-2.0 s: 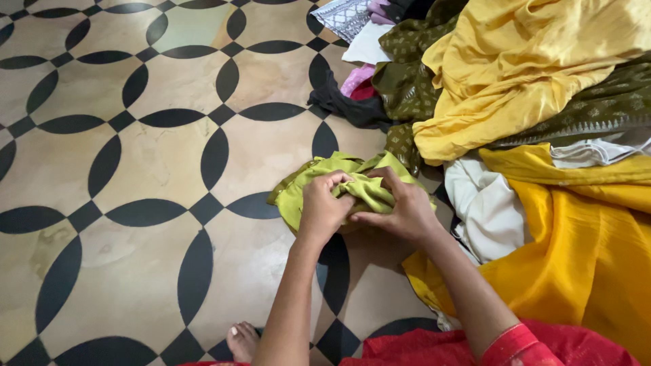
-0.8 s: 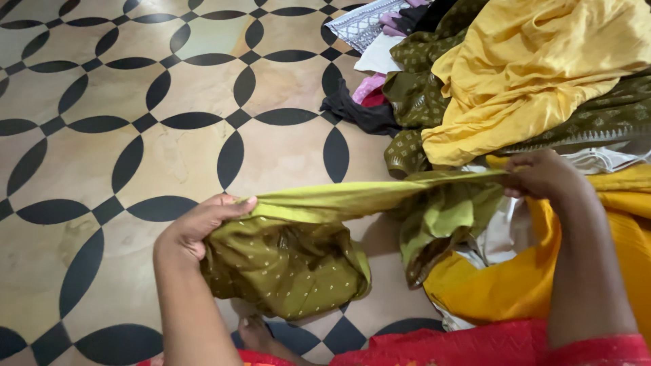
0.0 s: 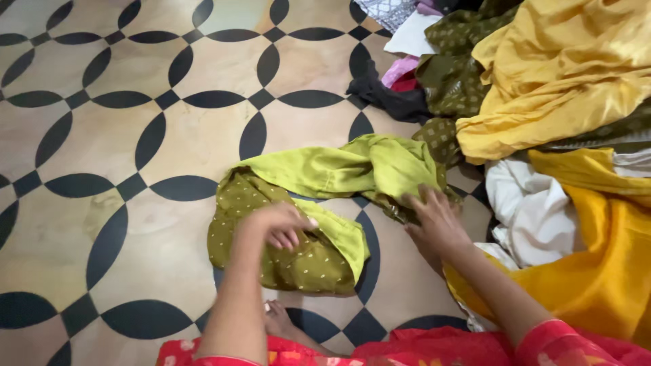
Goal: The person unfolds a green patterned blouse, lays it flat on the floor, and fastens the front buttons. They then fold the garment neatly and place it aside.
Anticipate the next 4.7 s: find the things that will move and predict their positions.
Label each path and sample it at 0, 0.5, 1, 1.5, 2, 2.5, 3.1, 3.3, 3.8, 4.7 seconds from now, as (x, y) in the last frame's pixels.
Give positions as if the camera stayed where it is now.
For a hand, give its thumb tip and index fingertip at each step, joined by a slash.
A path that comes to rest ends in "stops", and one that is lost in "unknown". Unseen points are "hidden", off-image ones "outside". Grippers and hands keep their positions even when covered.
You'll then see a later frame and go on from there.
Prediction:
olive green patterned blouse: (320, 183) (315, 197) (363, 204) (371, 230) (396, 216) (403, 211) (403, 214) (399, 209) (379, 217) (346, 201)
left hand: (314, 221)/(297, 233) (359, 210)/(360, 217) (378, 219)/(380, 205) (381, 241)/(378, 231) (327, 167)/(350, 175) (389, 158)/(416, 185) (368, 148)/(387, 173) (351, 160)/(352, 187) (351, 191)/(342, 190) (268, 230)/(276, 229)
right hand: (407, 229)/(408, 194) (356, 252)/(368, 224) (413, 199)/(407, 189) (400, 227)/(390, 203) (463, 173)/(476, 160) (398, 208)/(392, 194) (459, 171)/(441, 169) (493, 161)/(475, 163) (425, 196)/(431, 175) (418, 223)/(425, 216)

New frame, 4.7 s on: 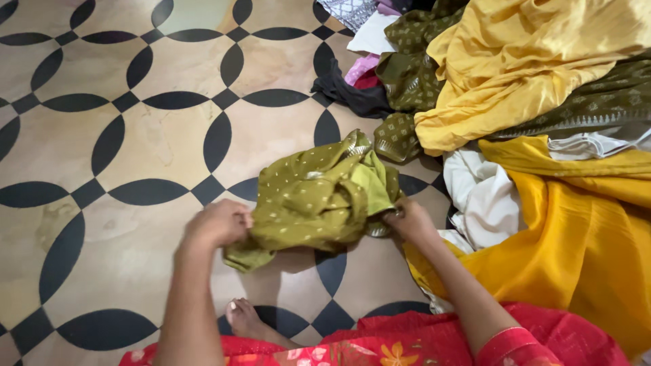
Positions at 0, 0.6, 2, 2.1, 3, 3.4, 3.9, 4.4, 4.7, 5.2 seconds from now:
olive green patterned blouse: (315, 200) (316, 202) (288, 209) (288, 211) (285, 216) (324, 219) (347, 214) (348, 211) (353, 208) (354, 203)
left hand: (237, 232)/(245, 231) (360, 258)/(328, 222) (340, 197)/(340, 213) (338, 186)/(345, 212) (314, 176)/(348, 184) (382, 202)/(398, 214) (340, 177)/(363, 185) (330, 174)/(346, 180) (328, 170)/(341, 180) (364, 239)/(340, 222)
right hand: (386, 219)/(393, 211) (432, 154)/(429, 155) (378, 202)/(379, 190) (380, 192)/(384, 182) (372, 197)/(365, 199) (365, 209)/(352, 206) (381, 196)/(363, 202) (417, 179)/(400, 183) (455, 157)/(456, 150) (438, 182)/(469, 155)

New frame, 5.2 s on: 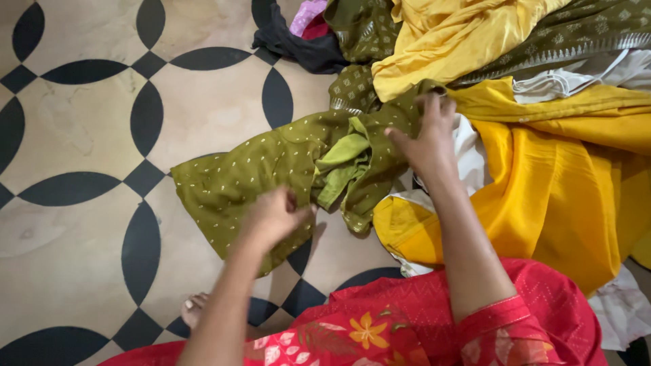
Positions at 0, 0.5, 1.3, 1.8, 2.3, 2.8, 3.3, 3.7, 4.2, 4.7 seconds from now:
olive green patterned blouse: (300, 173) (296, 166) (284, 284) (243, 168) (236, 213) (246, 213) (248, 204) (278, 230) (231, 133) outside
left hand: (317, 211)/(289, 195) (291, 253)/(281, 212) (23, 184)/(3, 183) (25, 213)/outside (90, 210)/(41, 194) (235, 216)/(235, 196) (133, 136)/(126, 121) (259, 157)/(231, 116) outside outside
right hand: (389, 135)/(420, 99) (359, 223)/(359, 178) (582, 37)/(590, 52) (569, 56)/(559, 59) (391, 135)/(409, 111) (336, 191)/(334, 184) (322, 270)/(324, 258) (305, 224)/(292, 209) outside outside

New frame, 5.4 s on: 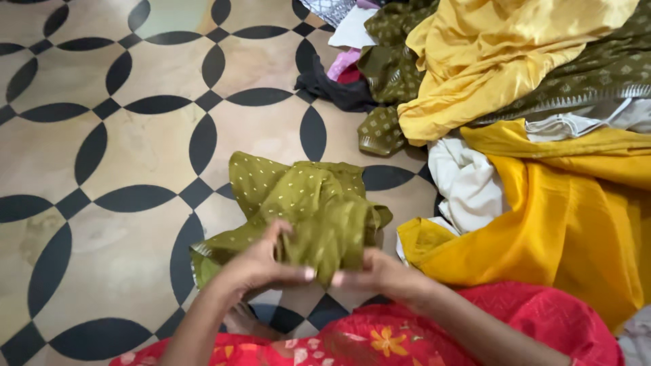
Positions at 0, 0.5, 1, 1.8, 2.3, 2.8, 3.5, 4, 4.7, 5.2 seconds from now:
olive green patterned blouse: (300, 216) (294, 173) (288, 59) (273, 241) (281, 238) (271, 229) (271, 244) (280, 245) (285, 217) (286, 212)
left hand: (313, 274)/(294, 234) (295, 143)/(252, 97) outside (172, 248)/(150, 243) (238, 232)/(218, 213) (186, 248)/(174, 250) (270, 206)/(250, 222) (287, 222)/(292, 219) (327, 240)/(306, 244) (321, 224)/(307, 219)
right hand: (341, 271)/(330, 254) (347, 126)/(335, 104) (292, 140)/(301, 139) (347, 260)/(349, 253) (366, 234)/(371, 226) (373, 225)/(372, 219) (337, 247)/(340, 232) (338, 220)/(338, 205) (362, 195)/(357, 188) (390, 190)/(388, 169)

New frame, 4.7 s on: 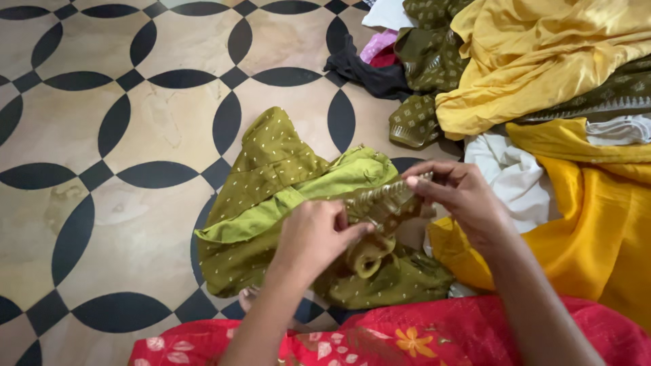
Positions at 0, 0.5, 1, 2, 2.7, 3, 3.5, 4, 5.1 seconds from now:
olive green patterned blouse: (320, 203) (324, 198) (349, 191) (215, 174) (229, 217) (241, 224) (260, 229) (283, 193) (282, 185)
left hand: (364, 232)/(341, 234) (360, 214)/(344, 208) (321, 206)/(325, 168) (61, 218)/(48, 212) (93, 271)/(90, 273) (119, 273)/(82, 276) (229, 229)/(200, 199) (260, 195)/(248, 154) (333, 179)/(342, 187)
right hand: (409, 185)/(402, 177) (447, 182)/(446, 158) (521, 146)/(526, 128) (296, 43)/outside (404, 192)/(410, 181) (418, 202)/(423, 176) (337, 192)/(345, 167) (365, 175)/(378, 144) (397, 202)/(394, 164)

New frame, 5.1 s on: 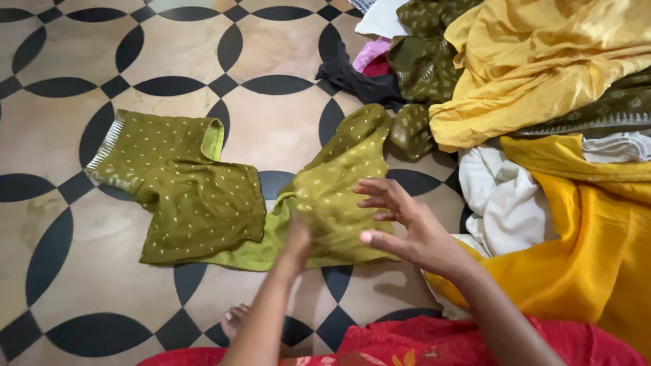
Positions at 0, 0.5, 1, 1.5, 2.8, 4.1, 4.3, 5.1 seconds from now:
left hand: (313, 199)/(326, 205) (325, 236)/(317, 237) (306, 174)/(295, 186) (280, 181)/(279, 181) (299, 155)/(296, 170) (327, 133)/(303, 123) (317, 197)/(301, 206) (313, 190)/(287, 182)
right hand: (370, 232)/(369, 190) (379, 259)/(374, 222) (385, 263)/(374, 232) (385, 263)/(374, 237) (392, 267)/(381, 245) (388, 275)/(387, 253) (384, 248)/(390, 227) (369, 212)/(379, 203)

